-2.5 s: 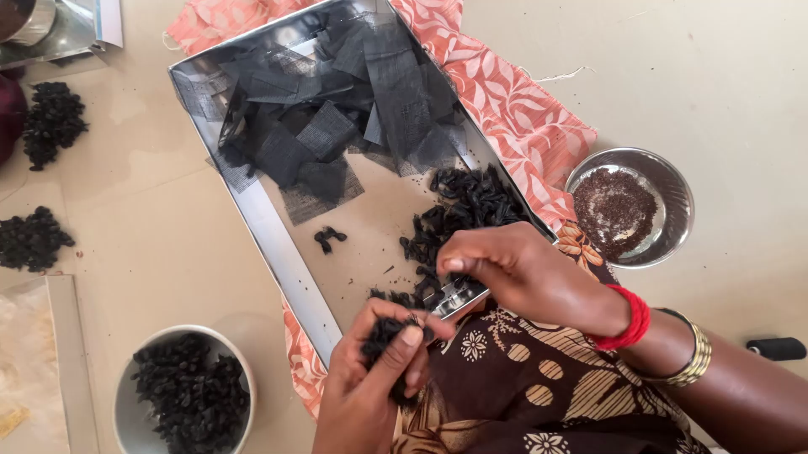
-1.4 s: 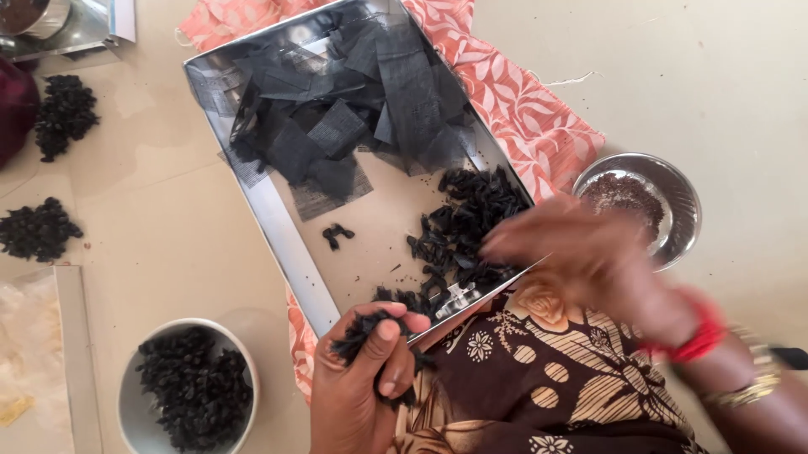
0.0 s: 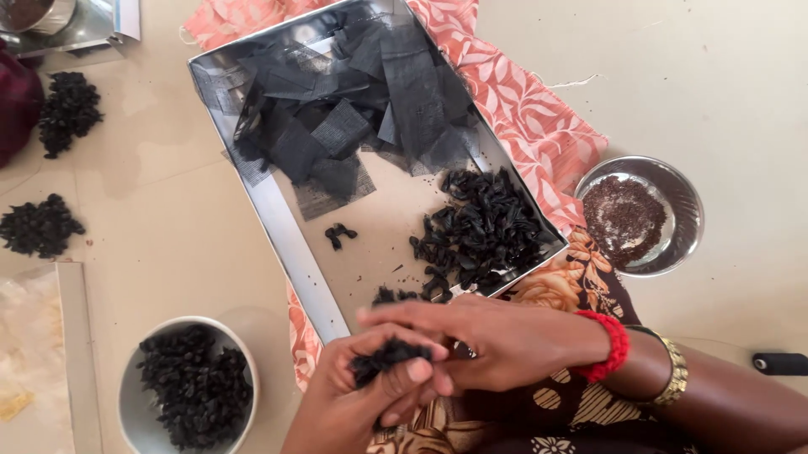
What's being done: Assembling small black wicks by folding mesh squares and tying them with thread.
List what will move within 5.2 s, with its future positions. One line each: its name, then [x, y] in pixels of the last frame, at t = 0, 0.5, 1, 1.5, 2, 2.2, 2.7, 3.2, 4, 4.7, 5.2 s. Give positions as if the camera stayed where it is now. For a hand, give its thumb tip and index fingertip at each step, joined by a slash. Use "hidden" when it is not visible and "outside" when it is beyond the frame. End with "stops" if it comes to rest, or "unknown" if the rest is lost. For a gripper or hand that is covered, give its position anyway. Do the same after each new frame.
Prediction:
bunch of black wicks: [385, 361] [309, 336] [350, 333] [401, 337] [332, 337] [346, 338] [389, 336] [363, 334] [382, 336] [370, 327] [369, 356]
left hand: [418, 362]/[434, 354] [342, 329]/[357, 320] [376, 328]/[390, 320] [430, 334]/[441, 329] [361, 330]/[375, 321] [374, 333]/[387, 324] [423, 334]/[435, 326] [394, 329]/[392, 321] [409, 326]/[411, 322] [387, 319]/[401, 309] [409, 353]/[403, 339]
right hand: [431, 384]/[372, 328] [596, 293]/[561, 288] [738, 189]/[715, 195] [506, 321]/[459, 259] [676, 270]/[640, 259] [707, 220]/[679, 204] [455, 364]/[409, 298] [480, 319]/[473, 337] [502, 276]/[489, 242] [486, 327]/[422, 324] [664, 243]/[644, 249]

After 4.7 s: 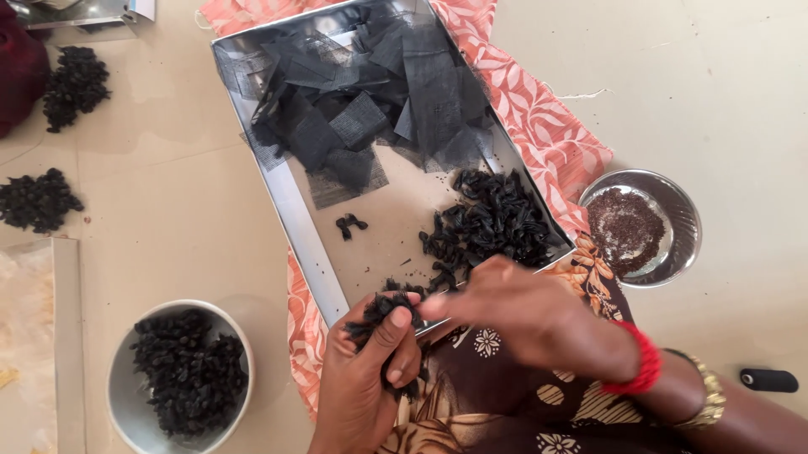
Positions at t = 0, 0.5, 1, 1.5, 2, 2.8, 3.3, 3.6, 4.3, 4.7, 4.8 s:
bunch of black wicks: [379, 317] [378, 345] [418, 364] [410, 357] [361, 332] [379, 324] [381, 324] [401, 325] stops
small folded black wick: [357, 222] [357, 222] [357, 222] [350, 225] [397, 302] [422, 321] hidden hidden hidden hidden hidden
thin black thread: hidden hidden hidden hidden [435, 285] [432, 317] [439, 323] [447, 314] [462, 296] hidden hidden
left hand: [396, 309]/[410, 300] [418, 344]/[412, 330] [454, 366]/[444, 366] [443, 352]/[441, 348] [386, 315]/[392, 303] [410, 318]/[409, 314] [414, 315]/[415, 312] [431, 322]/[437, 314] [430, 320]/[431, 315] [419, 315]/[418, 314] [419, 318]/[416, 315]
right hand: [493, 321]/[432, 315] [669, 246]/[649, 251] [556, 228]/[523, 205] [359, 229]/[361, 218] [406, 308]/[399, 300] [441, 326]/[427, 312] [459, 321]/[460, 340] [457, 349]/[443, 351] [499, 278]/[490, 291] [485, 281]/[480, 288] [479, 286]/[478, 292]

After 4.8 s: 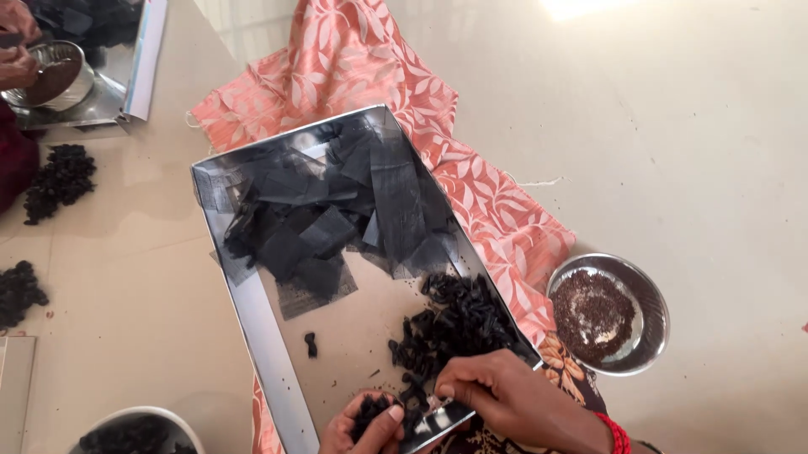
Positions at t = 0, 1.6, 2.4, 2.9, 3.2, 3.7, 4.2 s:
bunch of black wicks: [370, 415] hidden hidden [384, 390] [375, 376] [380, 381] [386, 402]
right hand: [446, 388]/[446, 393] [459, 405]/[457, 416] [474, 392]/[471, 406] [460, 347]/[455, 362] [452, 343]/[447, 362] [446, 418]/[438, 417] [462, 350]/[448, 349]

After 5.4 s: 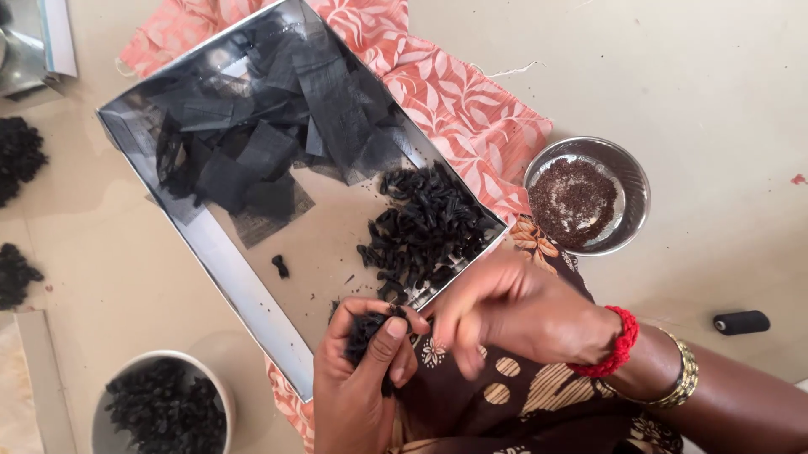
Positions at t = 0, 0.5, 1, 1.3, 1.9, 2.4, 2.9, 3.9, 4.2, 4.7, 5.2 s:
bunch of black wicks: [367, 333] [352, 327] [340, 335] [363, 347] [361, 345] [354, 335] [322, 386] [413, 416] [355, 379] [317, 342] [320, 338]
small folded black wick: hidden hidden hidden hidden hidden hidden hidden hidden [337, 267] [337, 327] [352, 313]
thin black thread: [422, 318] [390, 310] hidden hidden hidden [397, 321] hidden hidden hidden hidden hidden
left hand: [396, 319]/[392, 313] [373, 310]/[383, 305] [360, 326]/[365, 317] [396, 331]/[404, 324] [388, 332]/[389, 323] [369, 327]/[377, 313] [336, 375]/[340, 364] [442, 422]/[446, 412] [392, 376]/[399, 376] [345, 325]/[355, 316] [348, 323]/[354, 314]
right hand: [454, 316]/[439, 324] [434, 323]/[370, 302] [589, 221]/[565, 237] [492, 281]/[447, 251] [431, 304]/[382, 267] [417, 350]/[361, 352] [600, 263]/[552, 262] [351, 323]/[345, 327] [341, 285]/[331, 279] [356, 328]/[340, 326] [355, 319]/[345, 278]

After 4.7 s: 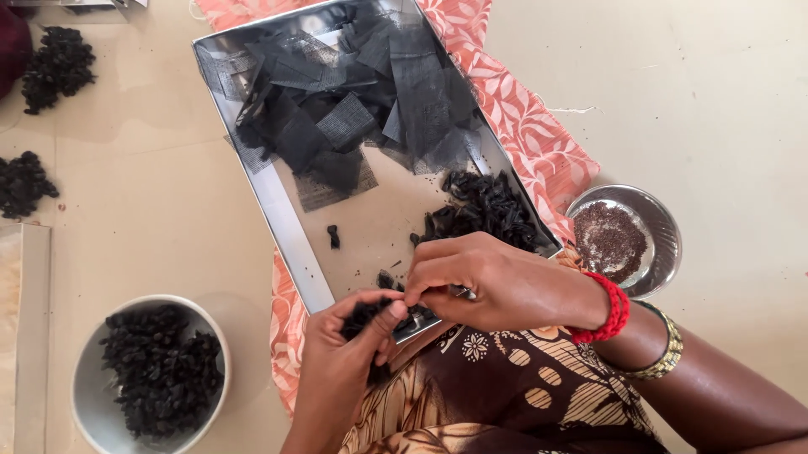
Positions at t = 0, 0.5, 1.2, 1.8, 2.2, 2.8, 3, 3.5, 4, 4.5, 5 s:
bunch of black wicks: [366, 319] [370, 315] [368, 317] [356, 312] [360, 310] [346, 321] [338, 326] [271, 358] [370, 336] [366, 329] [398, 334]
small folded black wick: [408, 304] [414, 295] [405, 286] [396, 298] [397, 294] [393, 312] [384, 318] hidden hidden hidden hidden
thin black thread: hidden hidden hidden hidden hidden hidden hidden [690, 272] [578, 290] [431, 314] [440, 303]
left hand: [398, 307]/[405, 301] [402, 306]/[405, 299] [400, 303]/[398, 289] [390, 307]/[386, 297] [395, 308]/[393, 299] [384, 325]/[383, 312] [372, 329]/[372, 319] [319, 365]/[320, 353] [407, 337]/[406, 328] [403, 326]/[401, 319] [425, 334]/[428, 325]
right hand: [426, 308]/[412, 303] [425, 299]/[423, 258] [424, 293]/[428, 246] [419, 314]/[405, 306] [432, 312]/[404, 265] [416, 323]/[379, 289] [413, 342]/[396, 346] [739, 264]/[725, 261] [515, 286]/[479, 249] [454, 308]/[446, 326] [461, 301]/[437, 297]

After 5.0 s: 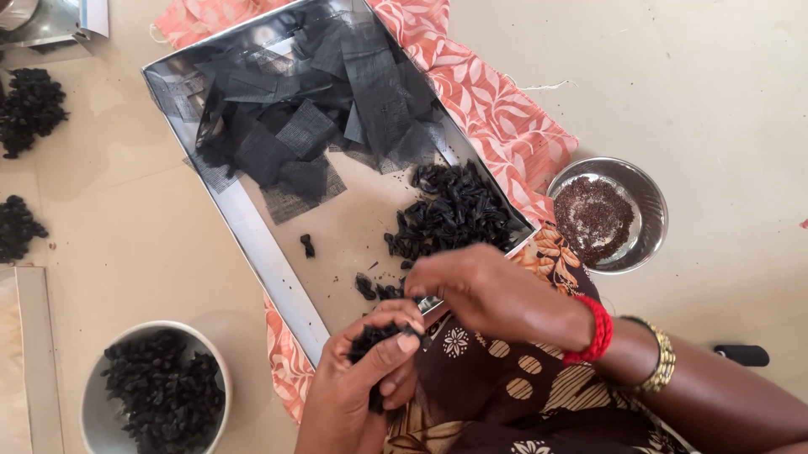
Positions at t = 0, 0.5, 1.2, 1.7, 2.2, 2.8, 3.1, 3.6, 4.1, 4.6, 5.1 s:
bunch of black wicks: [379, 340] [365, 327] [352, 323] [385, 337] [367, 326] [344, 316] [347, 329] [355, 334] [344, 335] [344, 325] [339, 331]
thin black thread: [419, 305] [427, 292] [405, 338] [415, 328] [426, 317] hidden hidden hidden hidden hidden hidden
left hand: [406, 338]/[409, 328] [397, 320]/[399, 311] [380, 309]/[381, 300] [407, 336]/[412, 324] [391, 317]/[392, 309] [365, 303]/[373, 299] [366, 315]/[377, 302] [382, 320]/[390, 312] [376, 319]/[374, 314] [371, 310]/[379, 301] [360, 320]/[369, 310]
right hand: [442, 301]/[417, 299] [451, 274]/[444, 286] [455, 357]/[432, 369] [442, 327]/[417, 327] [466, 341]/[462, 360] [432, 310]/[380, 270] [475, 299]/[426, 297] [585, 236]/[550, 231] [466, 331]/[437, 323] [425, 319]/[372, 294] [559, 240]/[536, 246]

